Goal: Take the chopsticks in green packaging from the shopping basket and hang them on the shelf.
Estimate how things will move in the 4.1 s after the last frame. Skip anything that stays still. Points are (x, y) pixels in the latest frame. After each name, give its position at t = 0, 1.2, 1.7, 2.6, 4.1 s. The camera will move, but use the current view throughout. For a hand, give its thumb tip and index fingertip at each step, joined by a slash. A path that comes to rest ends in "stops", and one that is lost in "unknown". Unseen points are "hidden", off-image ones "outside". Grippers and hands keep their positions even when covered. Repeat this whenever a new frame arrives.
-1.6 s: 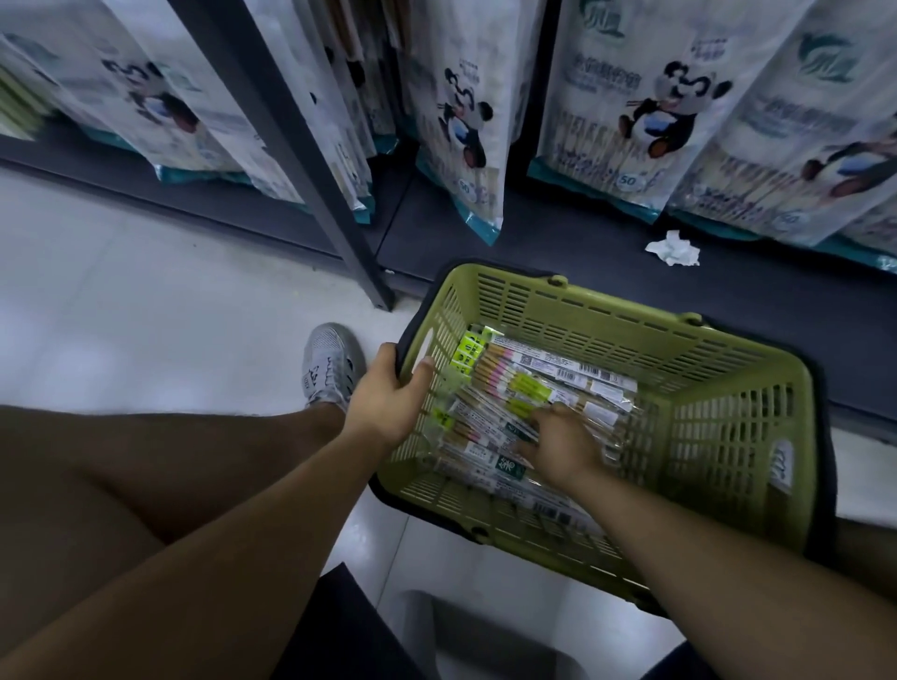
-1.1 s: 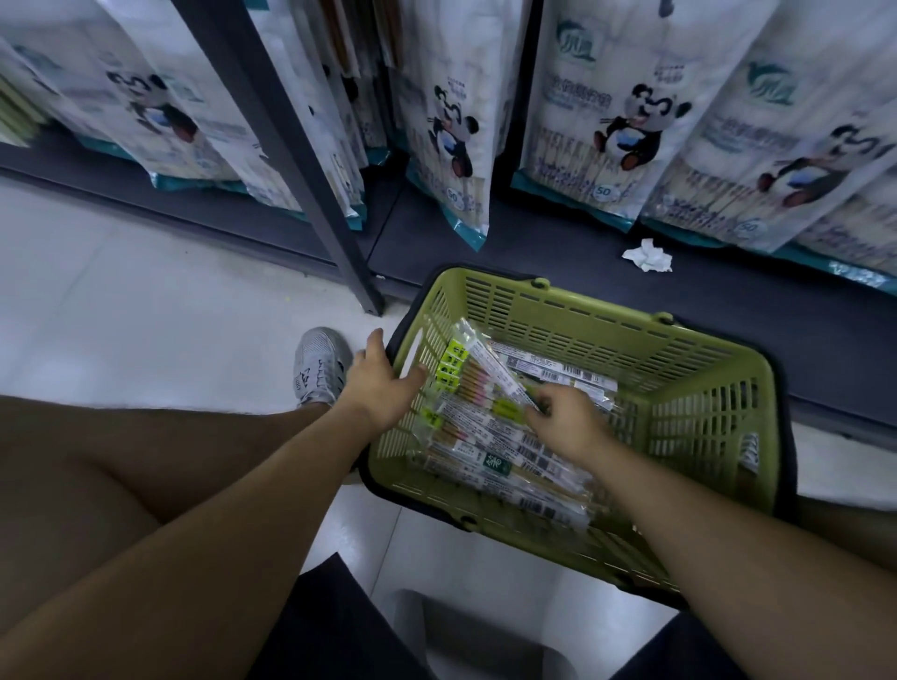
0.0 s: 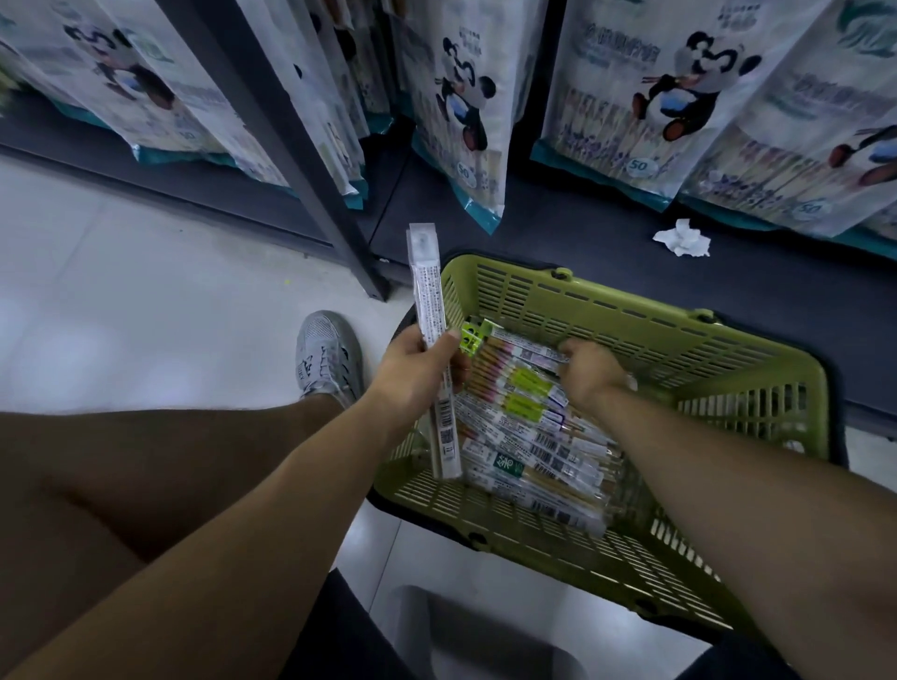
bunch of green-label chopstick packs: (436, 351) (400, 358) (401, 357) (414, 362) (395, 335)
left hand: (451, 328)/(453, 346) (412, 322)/(418, 325) (411, 326)/(415, 328) (427, 333)/(434, 341) (412, 306)/(407, 296)
right hand: (563, 363)/(561, 347) (512, 432)/(519, 417) (516, 450)/(525, 444) (524, 397)/(535, 414) (518, 459)/(525, 437)

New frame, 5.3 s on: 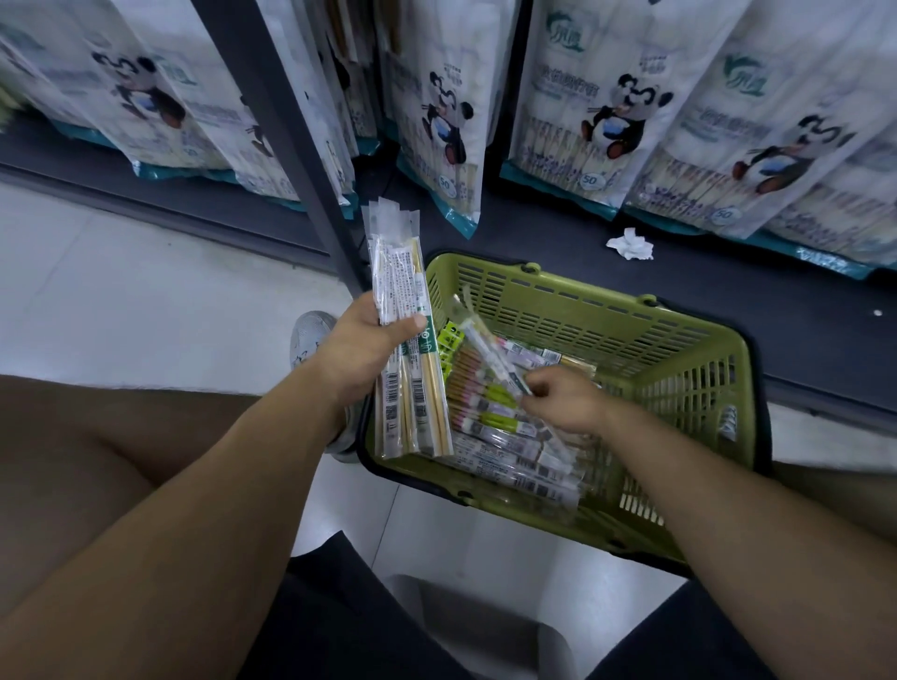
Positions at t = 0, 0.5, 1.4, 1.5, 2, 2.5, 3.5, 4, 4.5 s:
bunch of green-label chopstick packs: (404, 329) (428, 334) (368, 342) (376, 342) (383, 343) (379, 343) (385, 345) (384, 345) (438, 329)
left hand: (422, 320)/(422, 300) (441, 314)/(444, 302) (400, 330)/(389, 319) (407, 329)/(396, 323) (411, 323)/(405, 319) (407, 324)/(401, 319) (407, 326)/(404, 326) (407, 327)/(403, 324) (454, 301)/(460, 294)
right hand: (519, 402)/(531, 410) (443, 344)/(466, 365) (495, 466)/(497, 446) (493, 469)/(497, 451) (493, 468)/(500, 454) (496, 466)/(502, 462) (487, 469)/(500, 467) (501, 448)/(510, 430) (476, 329)/(477, 308)

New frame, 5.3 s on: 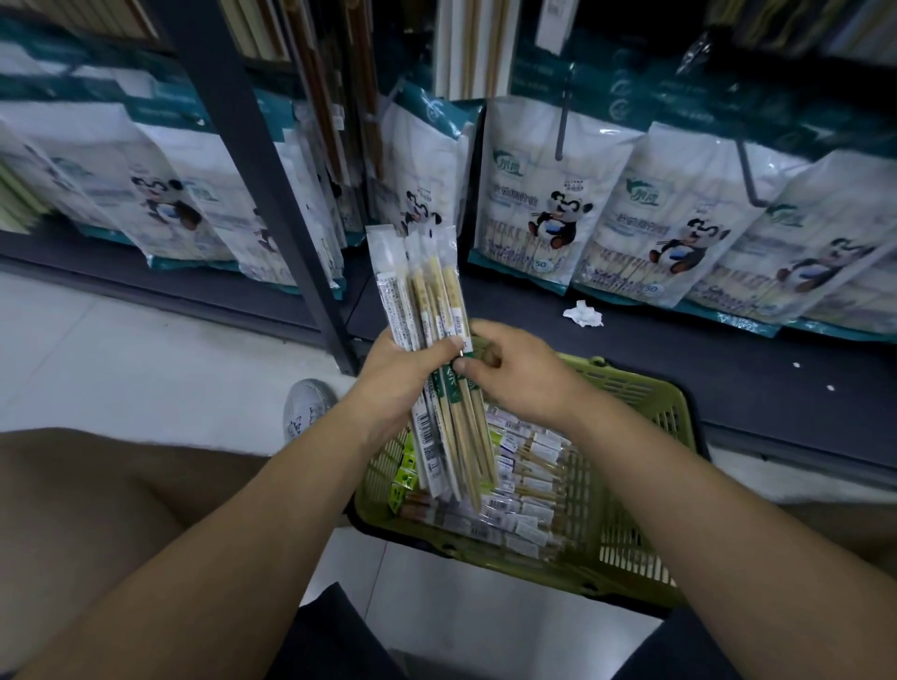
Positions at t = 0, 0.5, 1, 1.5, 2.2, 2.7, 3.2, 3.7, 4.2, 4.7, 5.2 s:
bunch of green-label chopstick packs: (435, 365) (465, 238) outside outside outside outside outside outside outside outside outside
green-label chopstick pack: hidden (511, 253) outside outside outside outside outside hidden hidden hidden hidden
left hand: (463, 340)/(453, 317) (507, 225)/(507, 186) outside outside outside outside outside outside outside outside outside
right hand: (458, 357)/(447, 336) (515, 180)/(514, 201) outside outside unknown

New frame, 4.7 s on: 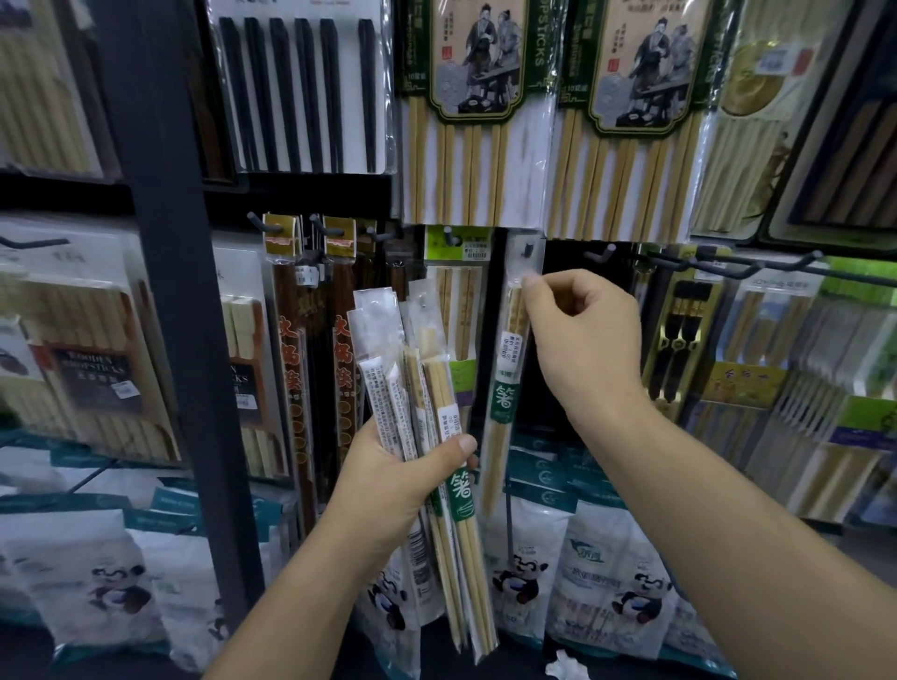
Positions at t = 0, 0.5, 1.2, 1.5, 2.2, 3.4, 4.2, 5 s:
green-label chopstick pack: (457, 474) (469, 478) (513, 406) (515, 409) (501, 384) hidden hidden hidden
green-label chopstick pack: hidden hidden (452, 462) (455, 465) (461, 463) (511, 403) (504, 382) hidden
green-label chopstick pack: hidden hidden hidden hidden hidden (451, 476) (466, 480) (517, 403)
left hand: (469, 438)/(456, 408) (489, 450)/(474, 404) (470, 436)/(459, 406) (476, 438)/(464, 421) (482, 445)/(473, 398) (463, 441)/(460, 416) (483, 448)/(476, 419) (456, 442)/(459, 418)
right hand: (534, 273)/(524, 298) (456, 341)/(463, 352) (541, 252)/(528, 284) (538, 258)/(532, 294) (454, 339)/(455, 352) (539, 255)/(528, 286) (448, 351)/(452, 362) (537, 261)/(529, 297)

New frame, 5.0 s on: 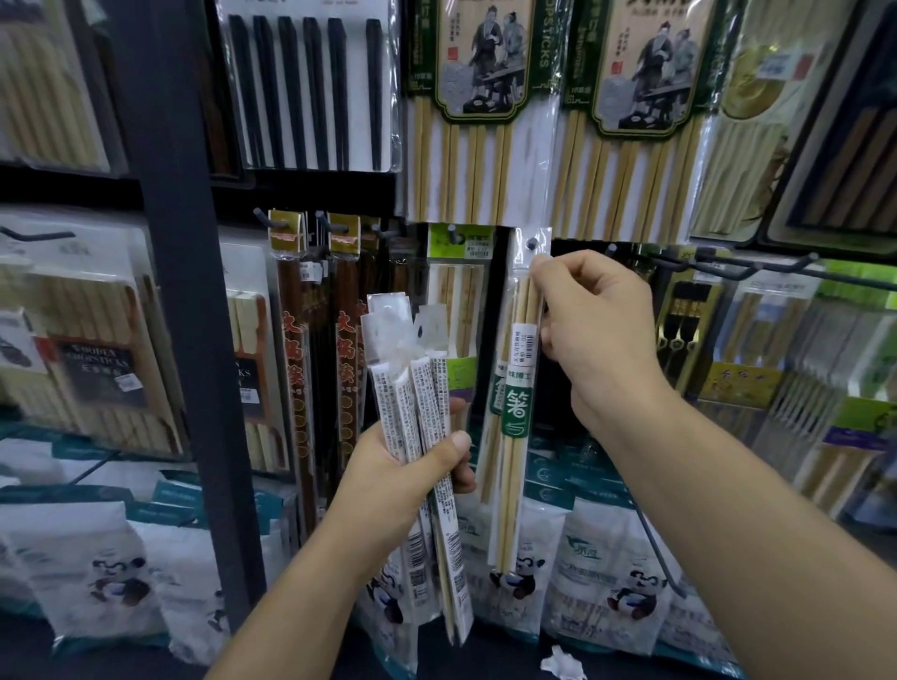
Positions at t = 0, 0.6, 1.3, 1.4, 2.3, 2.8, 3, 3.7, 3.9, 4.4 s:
green-label chopstick pack: (517, 400) (497, 383) hidden hidden hidden hidden hidden hidden hidden hidden
green-label chopstick pack: hidden (457, 467) (510, 402) (513, 408) (505, 382) hidden hidden hidden hidden hidden
green-label chopstick pack: hidden hidden hidden hidden (456, 467) (499, 443) (519, 408) (503, 380) (503, 380) hidden
green-label chopstick pack: hidden hidden hidden hidden hidden hidden hidden (451, 477) (458, 475) (511, 412)
left hand: (456, 437)/(460, 414) (465, 434)/(467, 422) (455, 425)/(442, 427) (460, 419)/(446, 427) (451, 426)/(469, 422) (434, 417)/(447, 409) (439, 424)/(444, 412) (453, 430)/(457, 415) (462, 428)/(465, 408) (453, 417)/(452, 423)
right hand: (538, 260)/(530, 296) (475, 333)/(481, 348) (540, 250)/(527, 288) (540, 252)/(531, 293) (458, 347)/(457, 348) (505, 298)/(494, 328) (536, 261)/(522, 297) (538, 284)/(541, 320) (479, 327)/(477, 349) (540, 253)/(532, 291)

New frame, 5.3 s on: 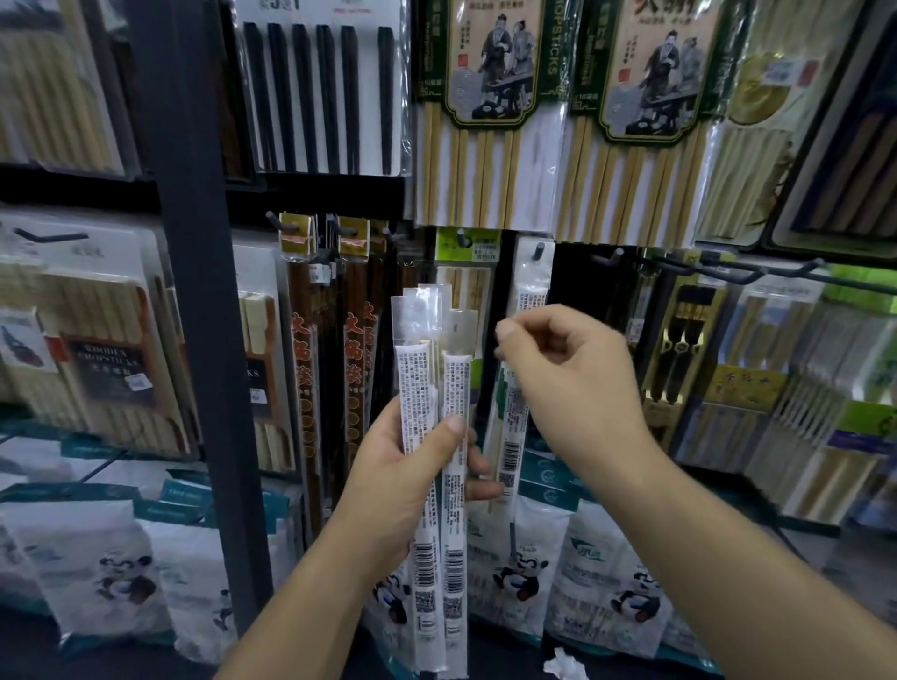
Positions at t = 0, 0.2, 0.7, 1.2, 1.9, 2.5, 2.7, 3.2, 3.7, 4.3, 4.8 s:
green-label chopstick pack: (454, 491) (461, 492) (505, 407) (524, 388) (510, 389) (510, 389) (510, 389) (510, 389) hidden hidden hidden
green-label chopstick pack: hidden hidden hidden hidden (466, 448) (531, 404) (532, 400) (527, 389) (512, 382) hidden hidden
green-label chopstick pack: hidden hidden hidden hidden hidden hidden hidden hidden (454, 456) (522, 397) (521, 392)
left hand: (461, 421)/(462, 404) (468, 424)/(467, 400) (446, 414)/(460, 413) (452, 417)/(462, 414) (472, 427)/(485, 418) (456, 418)/(474, 407) (453, 416)/(473, 407) (458, 415)/(476, 401) (467, 411)/(483, 408) (461, 413)/(483, 431) (414, 387)/(476, 425)
right hand: (501, 321)/(496, 337) (473, 336)/(474, 355) (543, 251)/(530, 277) (545, 258)/(539, 289) (481, 321)/(476, 338) (548, 257)/(541, 290) (543, 261)/(540, 298) (539, 261)/(536, 290) (464, 333)/(462, 356) (546, 257)/(536, 289) (545, 267)/(538, 304)

